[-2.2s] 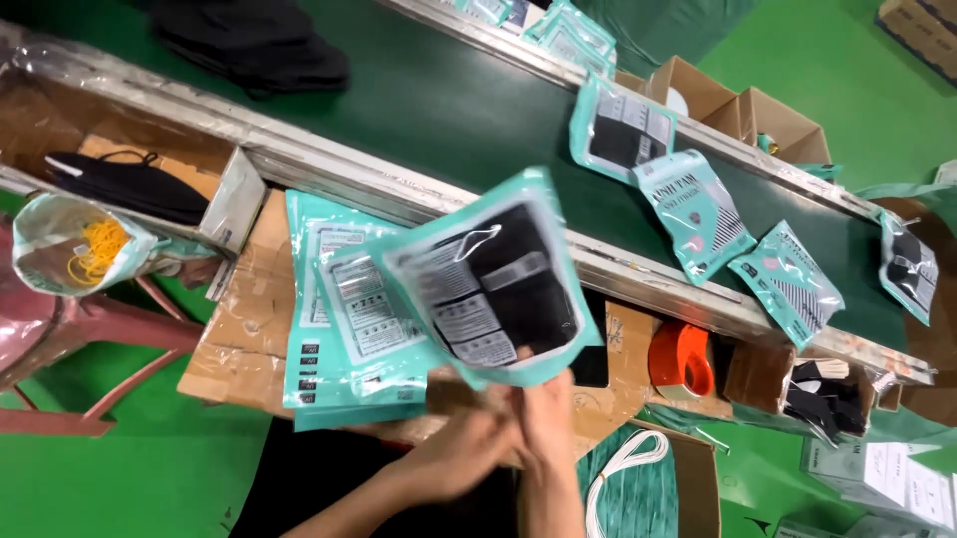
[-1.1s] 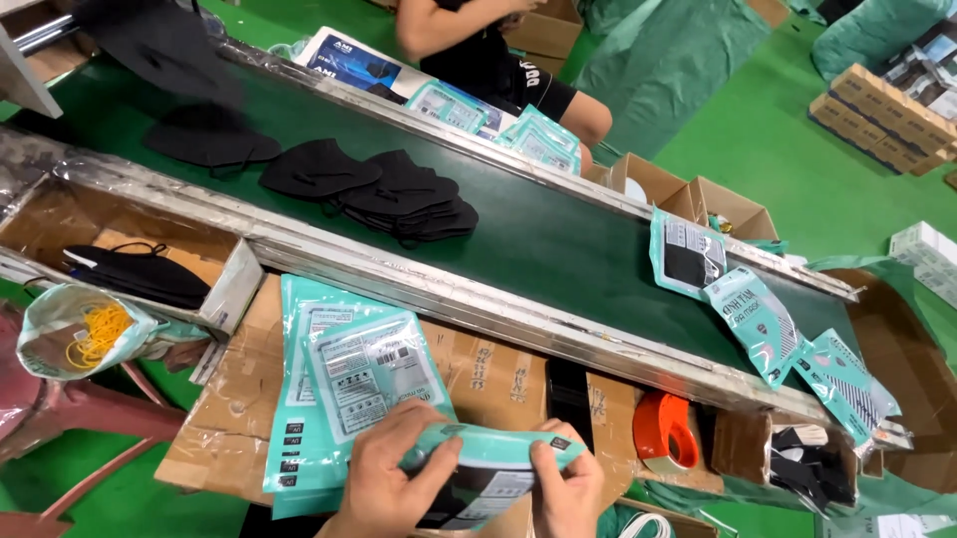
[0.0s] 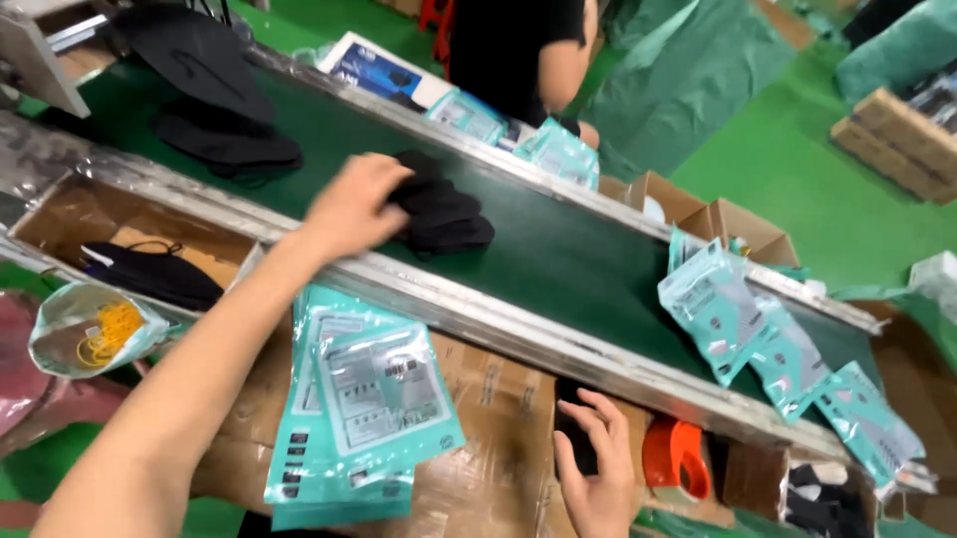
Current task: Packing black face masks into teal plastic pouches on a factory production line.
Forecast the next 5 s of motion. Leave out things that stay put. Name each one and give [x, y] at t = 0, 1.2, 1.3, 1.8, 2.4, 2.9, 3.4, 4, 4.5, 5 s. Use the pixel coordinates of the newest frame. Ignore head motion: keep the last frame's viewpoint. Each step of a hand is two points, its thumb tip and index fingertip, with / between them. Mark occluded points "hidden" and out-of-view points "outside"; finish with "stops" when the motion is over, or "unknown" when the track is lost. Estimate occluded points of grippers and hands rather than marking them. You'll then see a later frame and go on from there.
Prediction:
teal plastic mask pouch: [389, 396] [389, 396] [389, 396] [389, 396] [445, 370] [444, 379] [505, 390] [506, 495] [521, 496] [679, 325]
stack of black face masks: [437, 209] [547, 446] [546, 460] [446, 448] [462, 438] [493, 429] [506, 400] [522, 508] [525, 512] hidden
left hand: [386, 199]/[395, 167] [522, 464]/[523, 416] [494, 464]/[500, 426] [415, 451]/[424, 439] [435, 427]/[445, 411] [466, 442]/[459, 421] outside [478, 450]/[484, 435] [514, 471]/[512, 466] [339, 201]/[347, 168]
right hand: [562, 432]/[572, 403] [558, 476]/[566, 452] [563, 477]/[566, 460] [478, 429]/[470, 409] [479, 429]/[494, 418] [513, 432]/[542, 408] [535, 459]/[540, 442] [580, 469]/[586, 459] [560, 476]/[562, 472] [634, 386]/[676, 363]

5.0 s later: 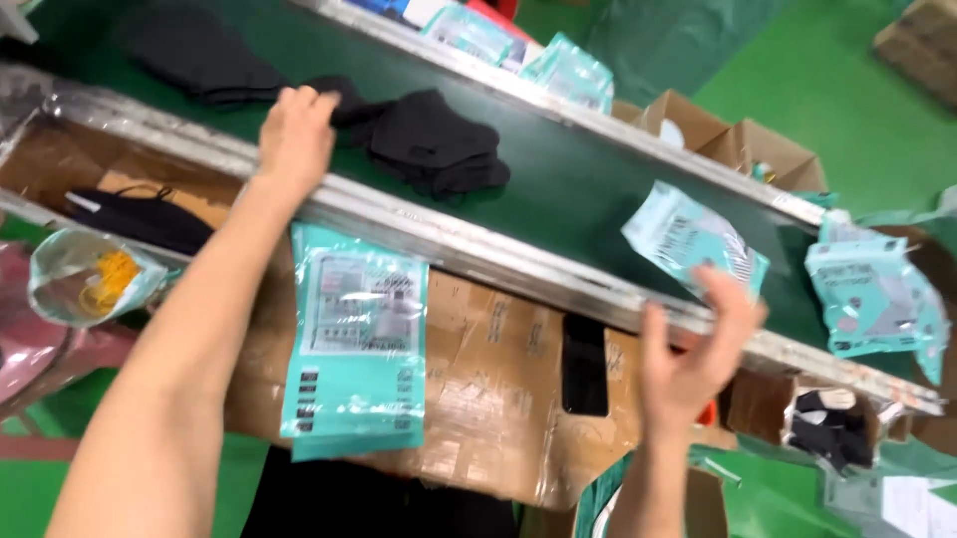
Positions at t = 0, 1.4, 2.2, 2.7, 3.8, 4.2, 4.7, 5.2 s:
teal plastic mask pouch: [695, 245] [818, 293] stops
teal plastic mask pouch: [359, 332] [359, 332] [367, 323] [391, 305] [490, 331] [525, 379] [516, 425] [636, 314]
stack of black face masks: [431, 142] [538, 373] [517, 370] [432, 381] [483, 343] [513, 386] [503, 445] hidden
left hand: [332, 124]/[336, 85] [533, 416]/[508, 327] [364, 354]/[368, 347] [384, 347]/[393, 327] [522, 479]/[531, 462] [499, 380]/[504, 360] [493, 387]/[494, 379] [421, 252]/[418, 214]
right hand: [646, 306]/[692, 282] [515, 407]/[573, 341] [552, 371]/[553, 352] [449, 364]/[458, 361] [527, 389]/[536, 377] [586, 393]/[607, 377] [564, 401]/[569, 403] [627, 332]/[647, 330]

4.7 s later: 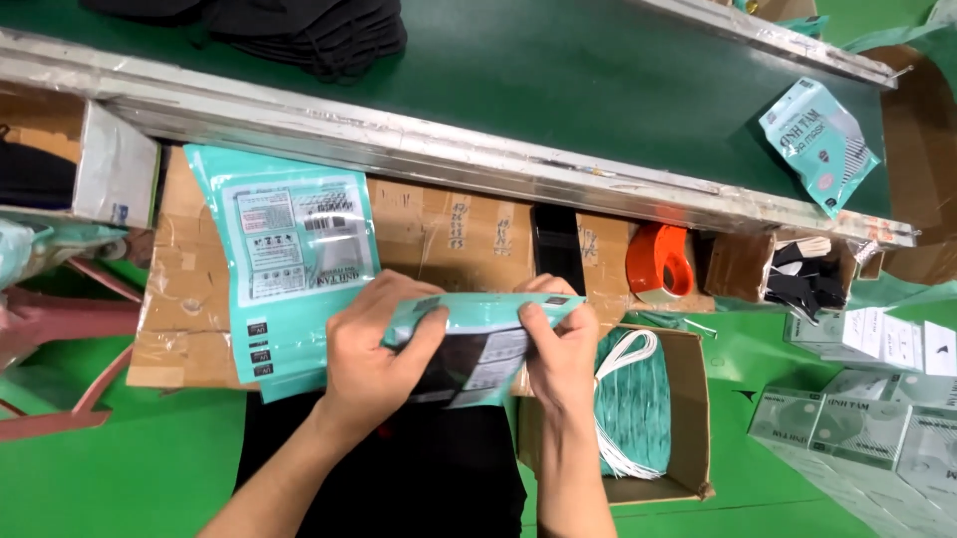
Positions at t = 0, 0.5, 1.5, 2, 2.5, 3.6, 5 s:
teal plastic mask pouch: [476, 344] [605, 199] [814, 165] stops
teal plastic mask pouch: [299, 266] [299, 266] [299, 266] [299, 266] [284, 266] [379, 233] [478, 351]
stack of black face masks: [314, 33] [314, 33] [513, 275] [486, 323] [508, 281] [421, 308] [461, 381]
left hand: [437, 311]/[437, 302] [321, 162]/[301, 109] [482, 324]/[476, 232] [474, 334]/[453, 273] [306, 318]/[308, 306] [382, 311]/[382, 294] [416, 319]/[418, 312]
right hand: [525, 311]/[531, 311] [588, 225]/[609, 219] [518, 304]/[533, 275] [479, 347]/[491, 307] [529, 288]/[530, 266] [438, 299]/[453, 270] [551, 312]/[553, 299]

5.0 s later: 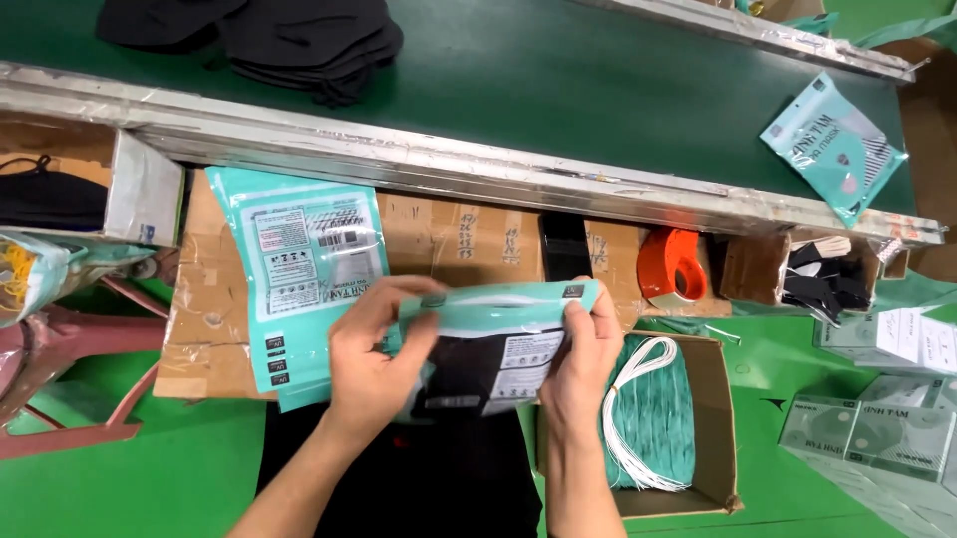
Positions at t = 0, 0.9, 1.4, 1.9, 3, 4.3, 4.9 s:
teal plastic mask pouch: [493, 347] [773, 146] stops
teal plastic mask pouch: [311, 276] [311, 276] [311, 276] [311, 276] [315, 252] [406, 311] [428, 344]
stack of black face masks: [307, 42] [302, 41] [516, 189] [496, 320] [373, 329] [453, 327] [445, 367]
left hand: [430, 310]/[432, 304] [233, 30]/outside [454, 187]/[471, 144] [486, 352]/[448, 261] [319, 307]/[324, 280] [387, 346]/[381, 290] [367, 321]/[367, 295]
right hand: [563, 304]/[565, 291] [519, 257]/[536, 225] [538, 244]/[588, 185] [482, 346]/[524, 280] [398, 305]/[404, 295] [449, 335]/[467, 311] [522, 298]/[529, 304]

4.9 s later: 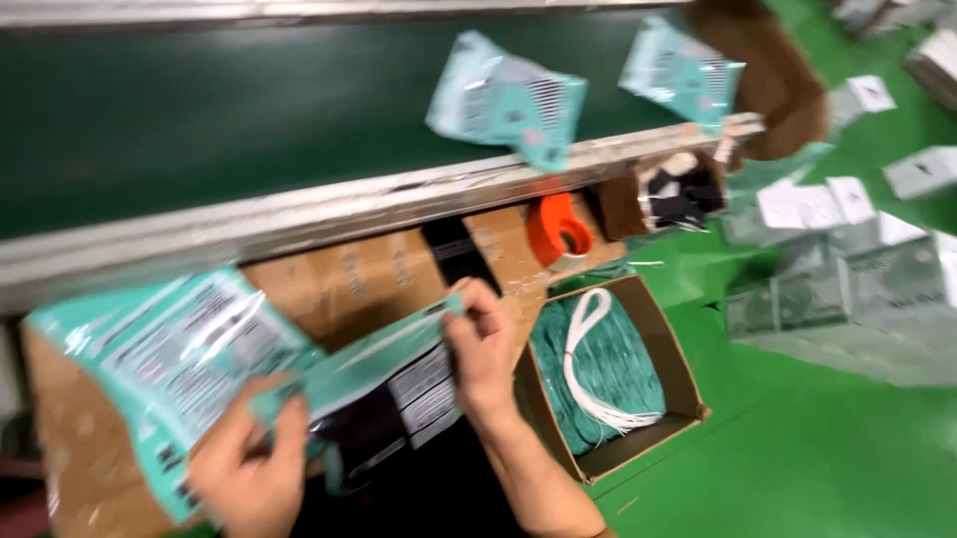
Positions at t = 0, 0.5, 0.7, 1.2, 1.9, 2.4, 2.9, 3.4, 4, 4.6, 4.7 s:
teal plastic mask pouch: [374, 392] [374, 396] [442, 271] [389, 155] stops
teal plastic mask pouch: [202, 366] [202, 366] [202, 366] [202, 366] [202, 366] [202, 366] [179, 372] [238, 324] [328, 303] [362, 361] [376, 366]
stack of black face masks: [381, 418] [381, 418] [426, 284] hidden hidden hidden hidden hidden hidden hidden hidden
stack of black face masks: hidden [16, 169] [16, 169] [76, 122] [410, 337] [421, 334] [309, 386] [334, 369] [332, 308] [322, 403] [340, 407]
left hand: [297, 399]/[286, 374] [343, 387]/[339, 379] [202, 326]/[147, 297] [92, 194]/[60, 139] [430, 378]/[358, 300] [383, 380]/[344, 337] [253, 398]/[246, 383] [287, 424]/[266, 413] [372, 388]/[369, 368] [277, 411]/[261, 401] [278, 411]/[263, 401]
right hand: [442, 318]/[449, 321] [405, 352]/[406, 336] [463, 265]/[478, 256] [398, 305]/[390, 287] [422, 365]/[438, 282] [459, 316]/[458, 285] [331, 347]/[324, 329] [356, 342]/[361, 330] [397, 342]/[392, 339] [428, 339]/[438, 299] [444, 325]/[442, 297]

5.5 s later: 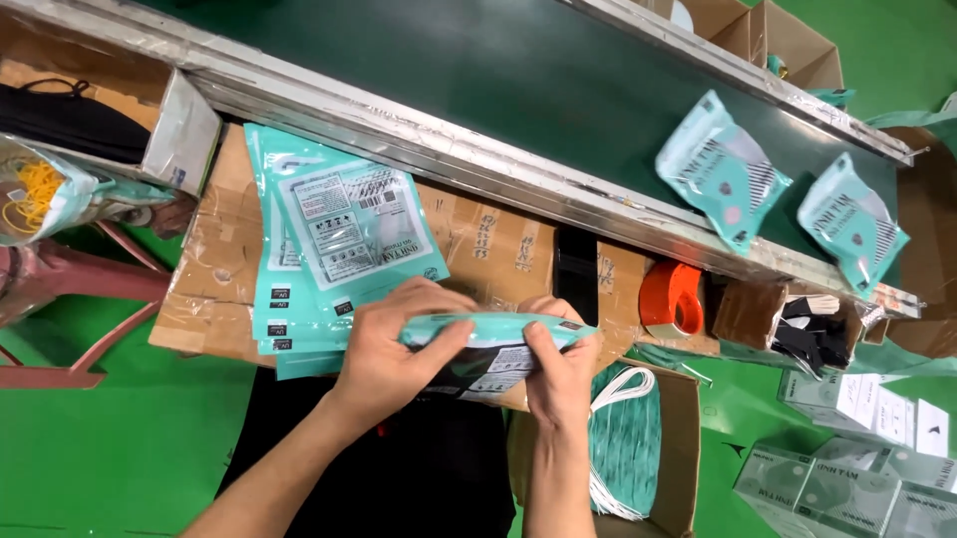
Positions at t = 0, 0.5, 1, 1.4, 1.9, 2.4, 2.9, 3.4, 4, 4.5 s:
teal plastic mask pouch: [490, 353] [672, 171] [688, 160] stops
teal plastic mask pouch: [359, 227] [359, 227] [359, 227] [359, 227] [359, 227] [349, 230] [385, 239] [413, 254] [468, 268] [511, 342]
stack of black face masks: hidden outside outside [569, 271] [513, 321] [461, 299] [429, 321] [467, 298] [459, 270] [487, 357]
left hand: [467, 327]/[467, 317] [308, 59]/outside [363, 26]/outside [511, 281]/[531, 218] [495, 337]/[487, 275] [375, 290]/[377, 278] [381, 273]/[377, 270] [437, 313]/[436, 290] [486, 389]/[492, 349] [458, 303]/[452, 287]
right hand: [526, 329]/[529, 333] [645, 220]/[671, 215] [541, 273]/[543, 252] [554, 296]/[578, 269] [502, 349]/[546, 295] [510, 286]/[515, 267] [441, 299]/[461, 300] [484, 293]/[502, 267] [508, 310]/[513, 305] [581, 318]/[585, 301]

